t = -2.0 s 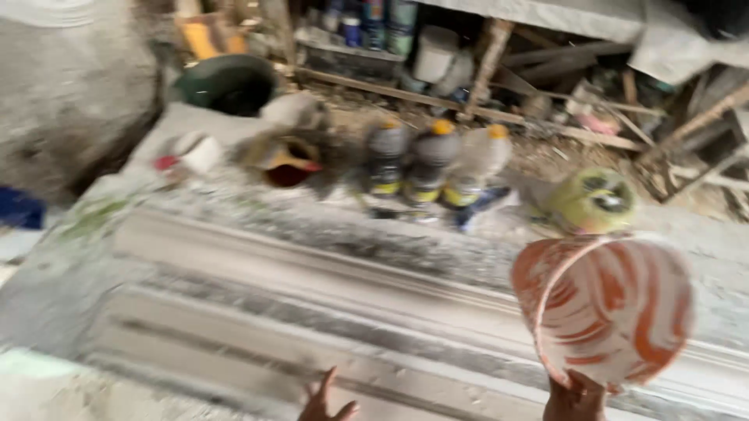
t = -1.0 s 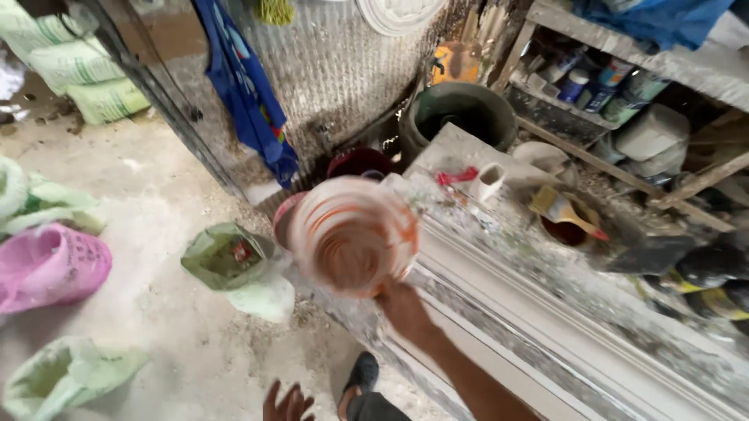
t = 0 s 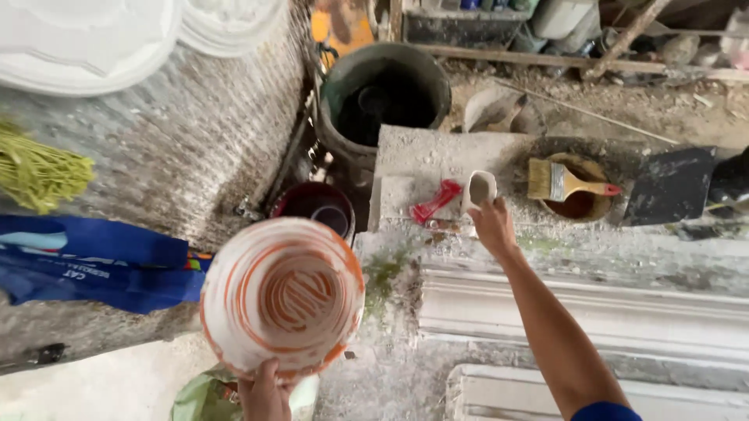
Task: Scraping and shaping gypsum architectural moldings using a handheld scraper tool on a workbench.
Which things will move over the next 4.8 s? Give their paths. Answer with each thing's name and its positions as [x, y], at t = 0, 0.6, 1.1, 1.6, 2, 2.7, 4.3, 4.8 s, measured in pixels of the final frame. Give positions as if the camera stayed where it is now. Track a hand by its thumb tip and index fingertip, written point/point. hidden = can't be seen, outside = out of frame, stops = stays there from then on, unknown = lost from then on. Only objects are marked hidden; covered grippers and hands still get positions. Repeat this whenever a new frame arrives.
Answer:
orange plaster-streaked bucket: [283, 298] [300, 266] [304, 255] [372, 174] [378, 156] [406, 164] [387, 156] [387, 156]
red plastic scrub brush: [435, 202] [435, 202] [435, 202] [434, 210] [451, 204] [575, 220] stops
left hand: [273, 363]/[253, 344] [280, 317]/[269, 296] [291, 306]/[274, 286] [356, 217]/[343, 200] [373, 201]/[364, 187] [403, 201]/[393, 193] unknown
right hand: [470, 211]/[479, 202] [479, 207]/[486, 206] [460, 212]/[466, 209] [424, 199]/[453, 209] [460, 205]/[459, 209] [595, 269]/[588, 276] [657, 280]/[647, 291] [704, 254]/[695, 259]

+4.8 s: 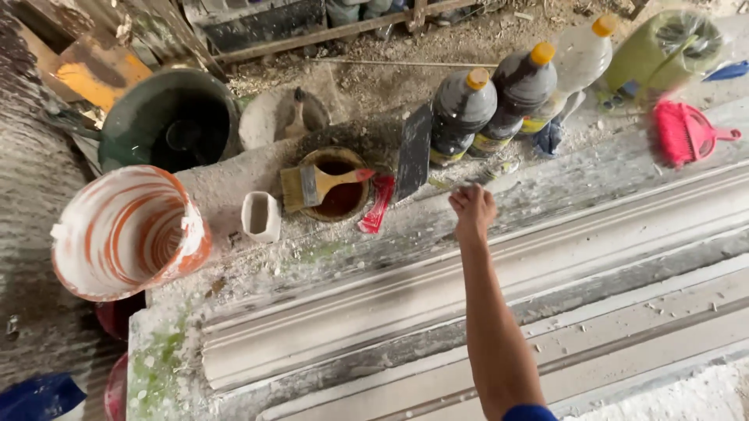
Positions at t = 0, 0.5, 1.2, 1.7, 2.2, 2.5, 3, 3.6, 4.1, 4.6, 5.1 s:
scraper with gray and yellow handle: [482, 179] [469, 333] outside outside outside outside outside outside outside outside outside
right hand: [475, 182]/[472, 188] [477, 329]/[456, 293] outside outside outside outside outside outside outside outside outside

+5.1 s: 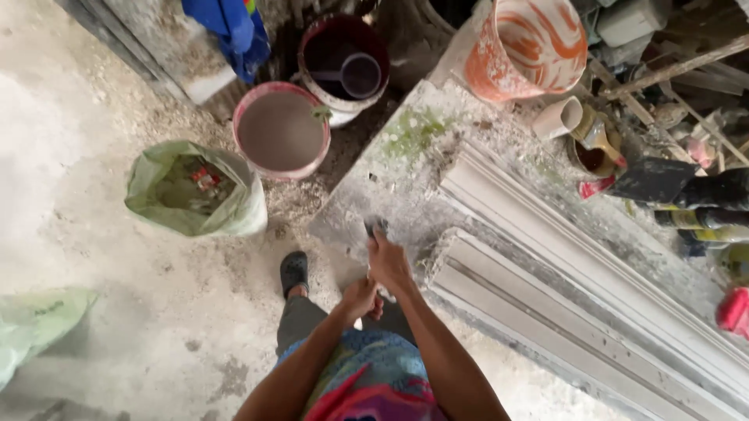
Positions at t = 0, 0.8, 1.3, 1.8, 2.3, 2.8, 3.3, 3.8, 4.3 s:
scraper with reddish-brown handle: [372, 267] [370, 280] [367, 278] [347, 235] [337, 217] [341, 223] [339, 221] [342, 216] [331, 223]
scraper with gray and yellow handle: [380, 242] [383, 281] [393, 250] [383, 255] [364, 235] [370, 247] [363, 246] [366, 230] [402, 249]
left hand: [375, 278]/[379, 298] [370, 298]/[372, 308] [359, 297]/[357, 289] [326, 229]/[317, 227] [328, 221]/[332, 207] [327, 221]/[337, 203] [321, 218]/[338, 200] [330, 219]/[343, 203] [326, 231]/[318, 224]
right hand: [371, 249]/[376, 237] [378, 272]/[384, 262] [382, 253]/[389, 236] [383, 265]/[379, 247] [367, 251]/[363, 231] [365, 255]/[361, 233] [358, 256]/[361, 235] [362, 247]/[366, 231] [389, 237]/[386, 218]

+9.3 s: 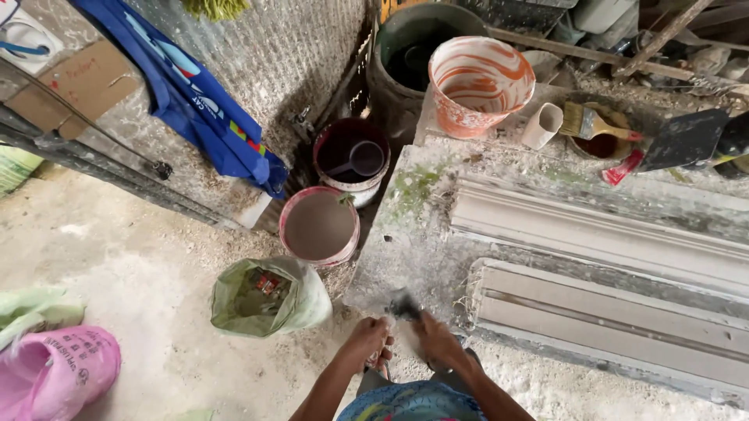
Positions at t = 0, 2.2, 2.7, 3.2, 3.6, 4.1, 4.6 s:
scraper with reddish-brown handle: [390, 319] hidden hidden hidden [490, 332] [431, 297] [492, 282]
scraper with gray and yellow handle: [417, 316] hidden hidden hidden [548, 313] [623, 306] [728, 228]
left hand: [387, 317]/[390, 331] outside outside [332, 112]/[292, 91] [467, 316]/[469, 309] [428, 311]/[424, 314] [491, 293]/[487, 305]

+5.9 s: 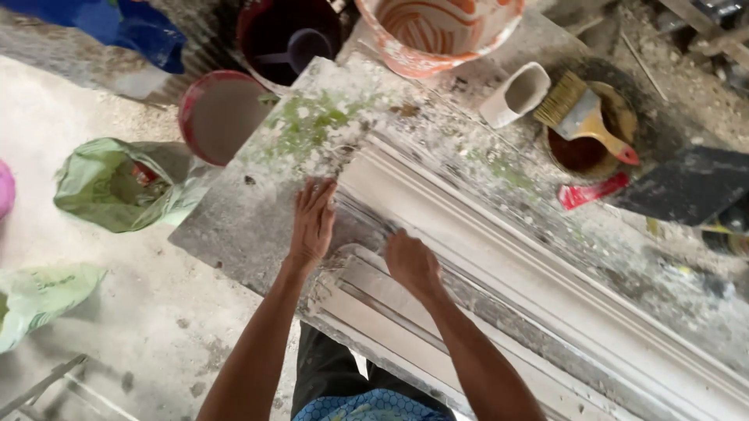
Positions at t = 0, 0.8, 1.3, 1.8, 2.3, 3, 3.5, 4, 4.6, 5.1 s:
scraper with reddish-brown handle: [391, 232] [437, 255] [381, 217] [402, 238] [372, 216] [344, 195] [382, 217] [435, 239] [364, 197] [356, 216]
left hand: [329, 203]/[331, 181] [316, 190]/[317, 166] [304, 190]/[315, 169] [321, 179]/[318, 160] [307, 176]/[304, 151] [309, 176]/[308, 153] [311, 170]/[313, 151] [317, 175]/[323, 159] [327, 185]/[329, 167] [320, 194]/[319, 174]
right hand: [398, 250]/[408, 249] [404, 235]/[413, 236] [377, 216]/[388, 225] [394, 241]/[396, 224] [374, 223]/[375, 207] [351, 207]/[351, 192] [369, 214]/[371, 200] [422, 236]/[428, 240] [371, 205]/[380, 210] [356, 217]/[366, 217]

